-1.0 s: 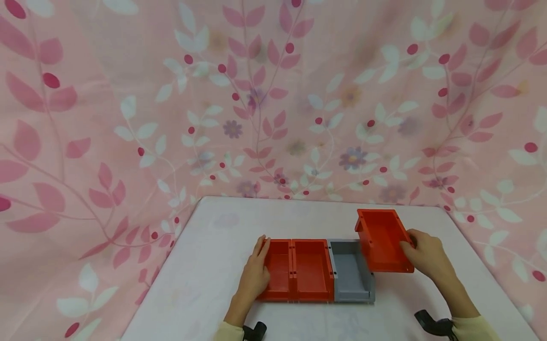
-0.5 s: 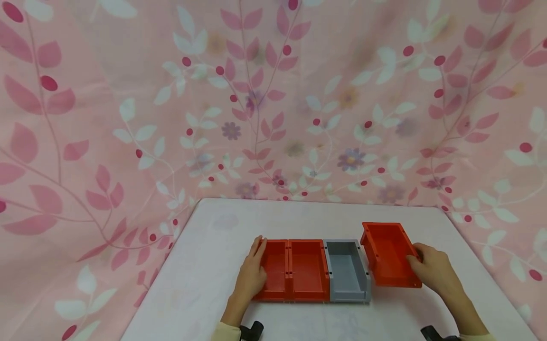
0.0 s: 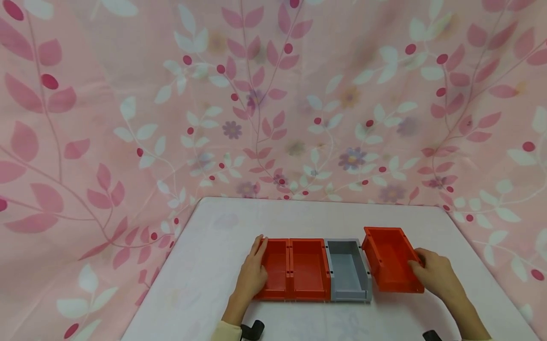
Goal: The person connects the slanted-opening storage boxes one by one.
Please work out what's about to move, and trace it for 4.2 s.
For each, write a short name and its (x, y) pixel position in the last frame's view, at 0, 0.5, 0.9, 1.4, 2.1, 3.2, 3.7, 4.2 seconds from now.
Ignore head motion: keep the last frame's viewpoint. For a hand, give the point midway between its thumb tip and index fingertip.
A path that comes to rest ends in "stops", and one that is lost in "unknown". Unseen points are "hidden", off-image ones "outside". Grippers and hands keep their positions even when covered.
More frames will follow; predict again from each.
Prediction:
right hand: (411, 259) (409, 260) (412, 260) (409, 261) (394, 244) (354, 233) (353, 235) unknown

